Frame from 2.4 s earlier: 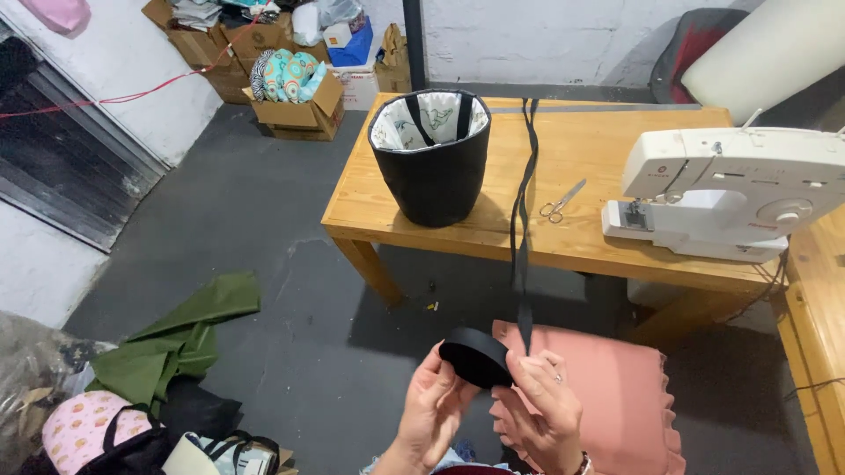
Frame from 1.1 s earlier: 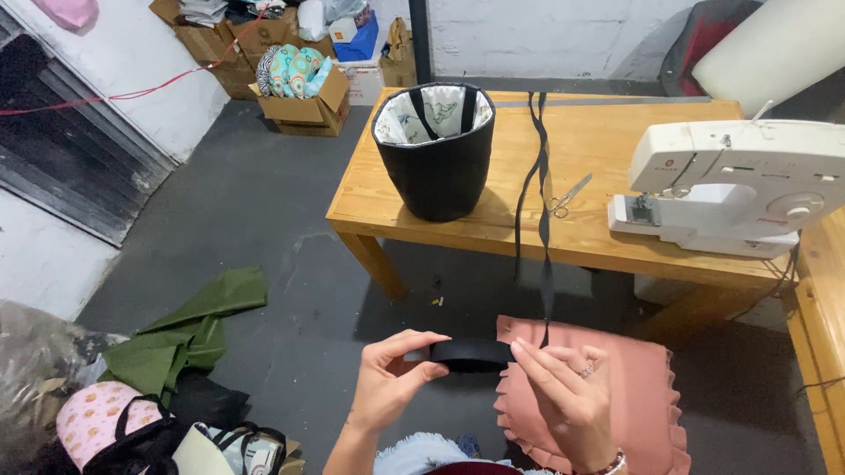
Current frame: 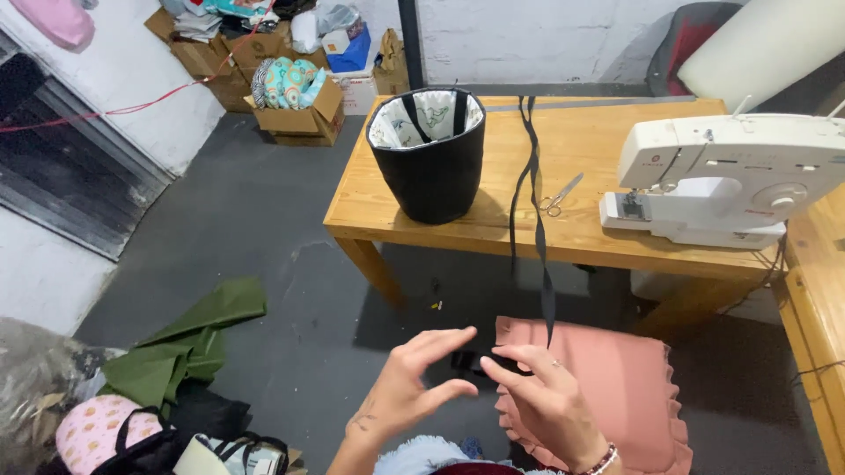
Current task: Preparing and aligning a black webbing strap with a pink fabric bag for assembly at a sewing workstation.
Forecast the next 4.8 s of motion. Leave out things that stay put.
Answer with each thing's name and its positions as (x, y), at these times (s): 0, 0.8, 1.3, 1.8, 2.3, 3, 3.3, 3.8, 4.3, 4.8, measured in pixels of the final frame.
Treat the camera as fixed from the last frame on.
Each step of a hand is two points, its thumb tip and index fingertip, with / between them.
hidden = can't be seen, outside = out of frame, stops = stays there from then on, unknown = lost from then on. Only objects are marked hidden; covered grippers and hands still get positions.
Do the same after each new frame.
roll of black webbing strap: (478, 362) (476, 358) (469, 376) (474, 364) (482, 355) (510, 346) (479, 362) (478, 348) (487, 359) (481, 365)
left hand: (475, 385)/(472, 332) (450, 360)/(449, 337) (475, 382)/(481, 354) (457, 364)/(463, 336) (463, 356)/(460, 332) (430, 352)/(442, 337) (481, 393)/(478, 336) (456, 355)/(456, 323) (470, 370)/(469, 336) (470, 372)/(476, 352)
right hand: (508, 378)/(488, 362) (521, 379)/(520, 351) (513, 390)/(491, 365) (536, 373)/(515, 357) (516, 375)/(519, 349) (544, 361)/(547, 349) (502, 383)/(492, 362) (516, 368)/(513, 347) (517, 379)/(511, 355) (519, 381)/(504, 359)

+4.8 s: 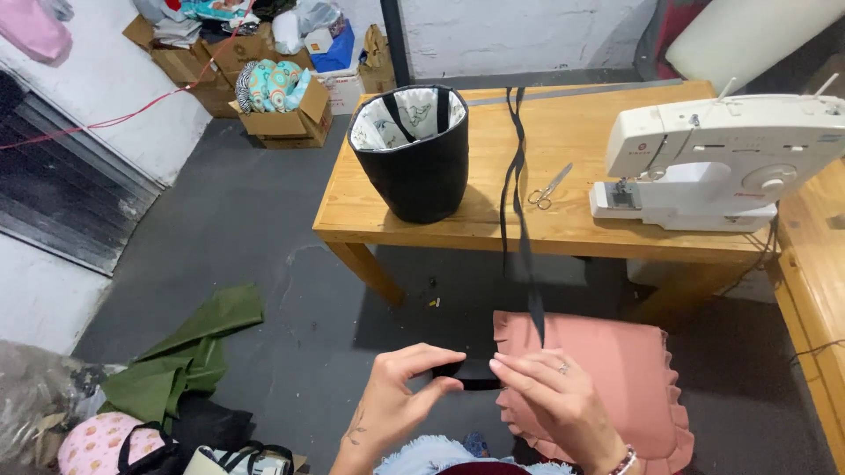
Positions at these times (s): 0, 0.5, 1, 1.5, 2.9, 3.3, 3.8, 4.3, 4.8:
roll of black webbing strap: (471, 371) (459, 355) (473, 359) (465, 373) (475, 350) (478, 374) (499, 384) (502, 366) (511, 360)
left hand: (460, 379)/(466, 358) (433, 362)/(435, 343) (446, 363)/(442, 344) (470, 380)/(482, 360) (447, 352)/(446, 330) (477, 388)/(489, 366) (493, 380)/(505, 359) (469, 361)/(471, 345) (485, 369)/(488, 346)
right hand: (511, 385)/(494, 364) (509, 375)/(502, 359) (507, 380)/(508, 361) (495, 387)/(479, 374) (505, 371)/(506, 352) (489, 389)/(481, 380) (521, 392)/(509, 374) (540, 386)/(545, 363) (552, 384)/(553, 357)

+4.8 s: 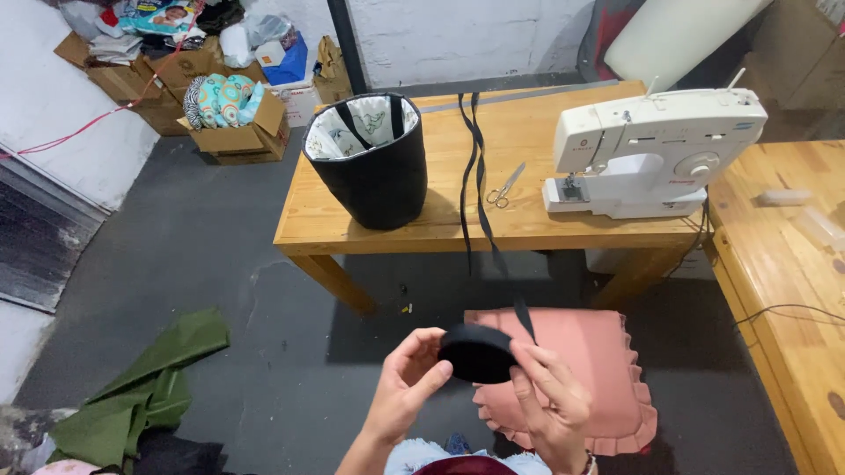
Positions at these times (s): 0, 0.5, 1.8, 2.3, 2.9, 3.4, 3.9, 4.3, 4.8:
roll of black webbing strap: (477, 354) (466, 381) (461, 383) (463, 376) (478, 359) (553, 365) (627, 384) (650, 367) (719, 386)
left hand: (452, 365)/(453, 343) (464, 377)/(471, 366) (469, 391)/(480, 366) (459, 379)/(464, 358) (465, 360)/(466, 337) (541, 363)/(539, 341) (636, 379)/(643, 360) (621, 357)/(612, 334) (704, 380)/(690, 349)
right hand: (516, 373)/(515, 346) (488, 396)/(475, 368) (493, 396)/(474, 372) (495, 387)/(484, 364) (517, 377)/(511, 354) (583, 379)/(582, 356) (646, 390)/(638, 370) (692, 380)/(696, 355) (752, 392)/(744, 367)

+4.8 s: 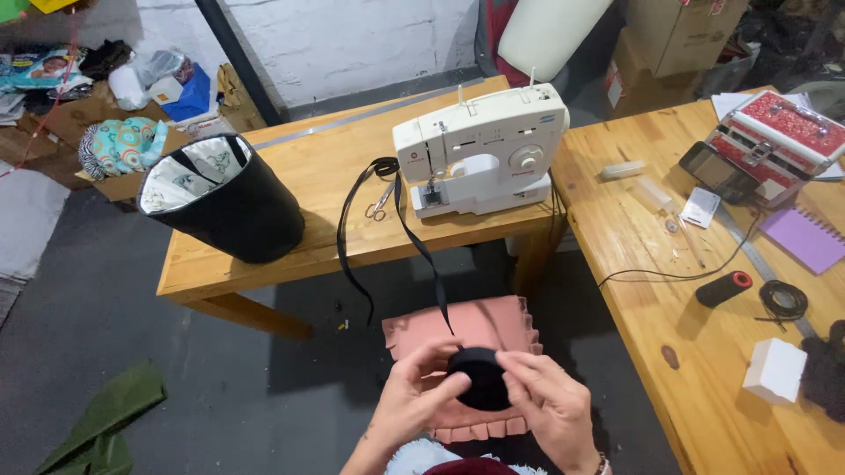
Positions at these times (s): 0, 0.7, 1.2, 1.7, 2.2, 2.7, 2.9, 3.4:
roll of black webbing strap: (481, 377) (509, 376) (512, 400) (521, 404) (527, 393) (523, 416) (522, 402) (518, 411)
left hand: (465, 376)/(464, 346) (478, 369)/(478, 352) (501, 401)/(499, 375) (513, 407)/(510, 382) (500, 394)/(495, 375) (523, 411)/(526, 386) (504, 398)/(501, 374) (515, 411)/(518, 385)
right hand: (507, 377)/(500, 356) (543, 388)/(545, 362) (536, 403)/(525, 383) (547, 403)/(535, 387) (562, 396)/(557, 374) (542, 412)/(526, 391) (546, 401)/(536, 380) (534, 409)/(519, 393)

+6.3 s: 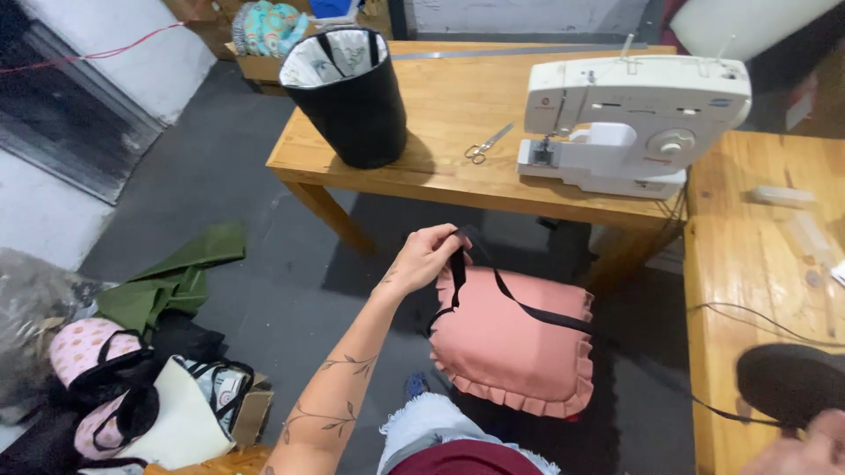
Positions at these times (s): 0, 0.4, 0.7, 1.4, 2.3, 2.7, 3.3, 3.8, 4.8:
roll of black webbing strap: (790, 383) (615, 361) (591, 362) (552, 335) (540, 299) (615, 278) (698, 267) (745, 261) (809, 267)
left hand: (462, 238)/(468, 251) (588, 352)/(607, 302) (599, 357)/(618, 330) (550, 315)/(560, 298) (538, 290)/(543, 278) (615, 287)/(609, 260) (716, 272)/(684, 242) (770, 264)/(725, 234) (825, 298)/(808, 233)
right hand: (828, 414)/(809, 407) (658, 372)/(651, 347) (622, 367)/(616, 344) (583, 344)/(590, 322) (535, 306)/(544, 304) (617, 292)/(620, 290) (759, 239)/(766, 242) (744, 236)/(742, 239) (844, 297)/outside

